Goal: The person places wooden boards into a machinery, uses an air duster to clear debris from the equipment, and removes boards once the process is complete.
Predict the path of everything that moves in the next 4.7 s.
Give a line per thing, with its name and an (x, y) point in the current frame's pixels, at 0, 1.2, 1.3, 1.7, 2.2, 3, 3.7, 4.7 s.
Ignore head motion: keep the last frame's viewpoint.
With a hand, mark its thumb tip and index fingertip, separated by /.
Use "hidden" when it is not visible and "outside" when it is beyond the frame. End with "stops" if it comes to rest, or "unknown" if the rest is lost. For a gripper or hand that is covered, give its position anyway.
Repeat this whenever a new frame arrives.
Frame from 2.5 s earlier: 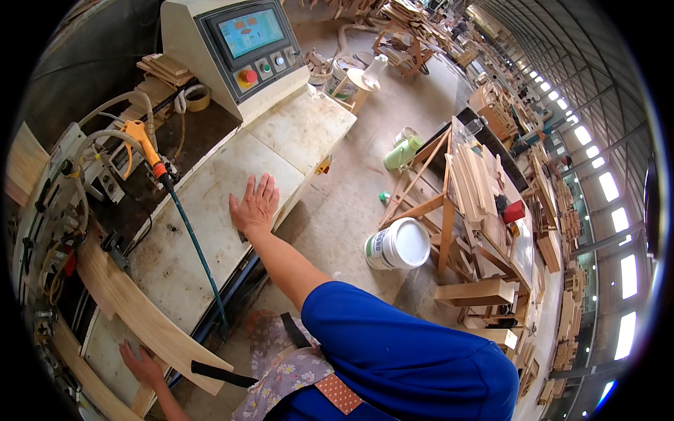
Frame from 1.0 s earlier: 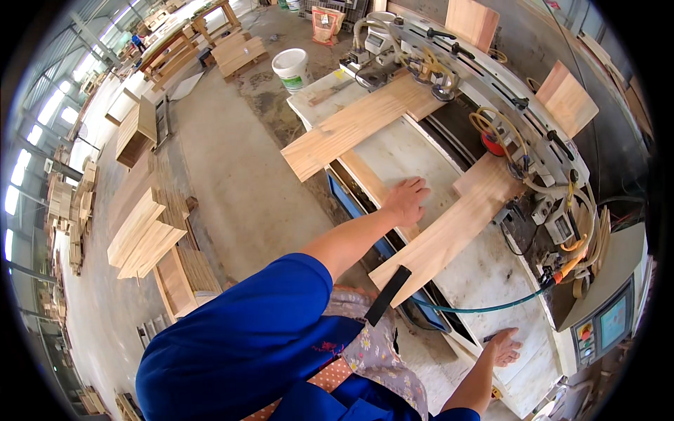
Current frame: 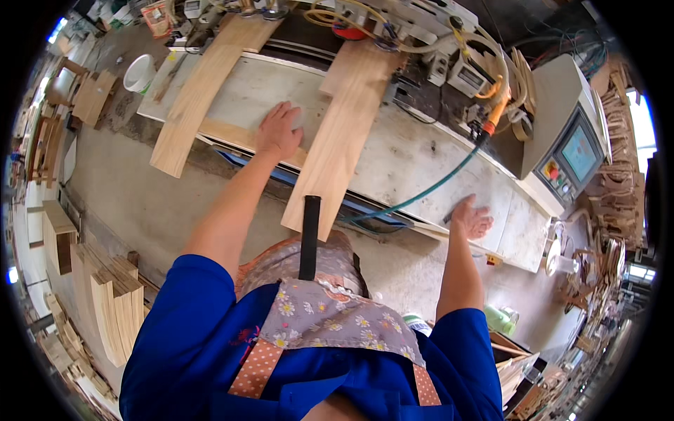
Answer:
left hand: (300, 128)/(297, 109) (297, 126)/(293, 106) (298, 127)/(294, 107) (298, 127)/(289, 134) (301, 125)/(294, 105) (299, 126)/(291, 124) (301, 128)/(291, 132) (299, 128)/(289, 133)

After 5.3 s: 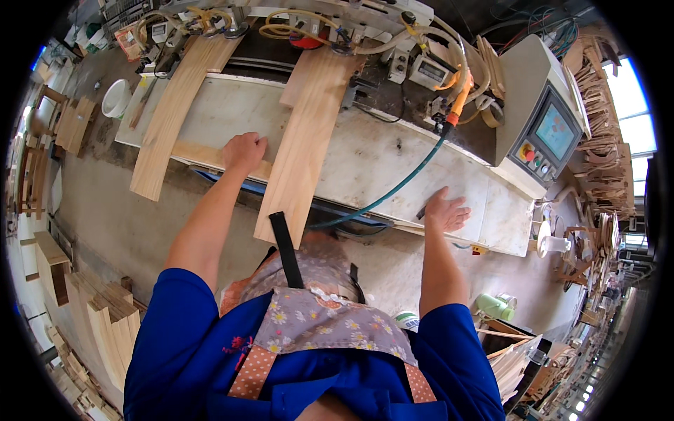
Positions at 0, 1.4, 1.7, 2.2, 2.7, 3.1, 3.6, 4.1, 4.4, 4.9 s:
orange air duster gun: (461, 98) (469, 150) (420, 214) (447, 234) (460, 233) (478, 268) (441, 276) (455, 260) (459, 258) (461, 250)

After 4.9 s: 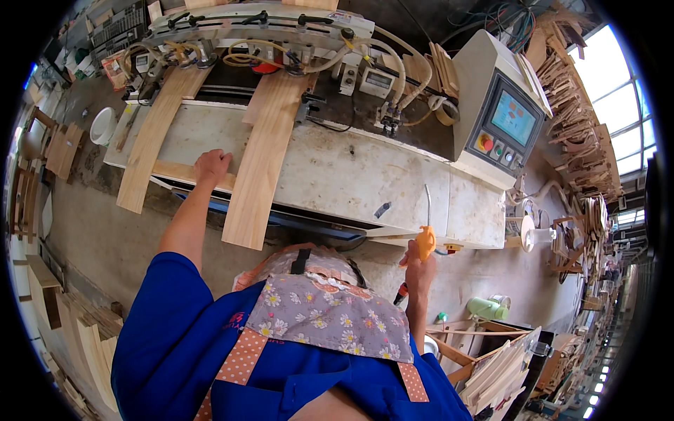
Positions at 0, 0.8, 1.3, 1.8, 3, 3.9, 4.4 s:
orange air duster gun: (424, 244) (389, 269) (429, 300) (430, 319) (380, 299) (374, 297) (386, 269)
right hand: (412, 244)/(407, 253) (386, 276)/(389, 286) (427, 315)/(436, 317) (416, 321)/(416, 312) (371, 300)/(369, 311) (368, 302)/(375, 312) (375, 275)/(375, 288)

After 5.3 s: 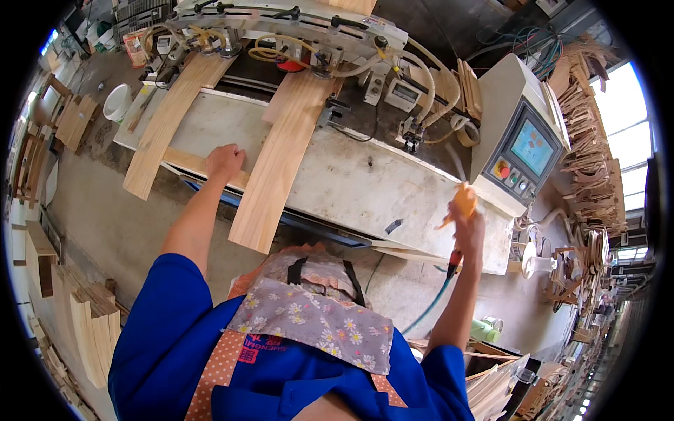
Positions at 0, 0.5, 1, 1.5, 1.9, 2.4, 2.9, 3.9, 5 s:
orange air duster gun: (464, 202) (464, 79) (438, 114) stops
left hand: (243, 151)/(236, 157) (243, 154)/(236, 161) (246, 153)/(241, 160) (241, 152)/(233, 159) (239, 151)/(231, 157) (239, 149)/(231, 154) (236, 148)/(224, 155) (233, 144)/(224, 150) (222, 144)/(216, 140)
right hand: (453, 204)/(452, 215) (450, 85)/(466, 99) (455, 168)/(468, 168) (421, 211)/(438, 207) (421, 212)/(438, 207) (420, 212)/(437, 208) (417, 210)/(436, 206) (416, 207)/(435, 205) (413, 204)/(430, 202)

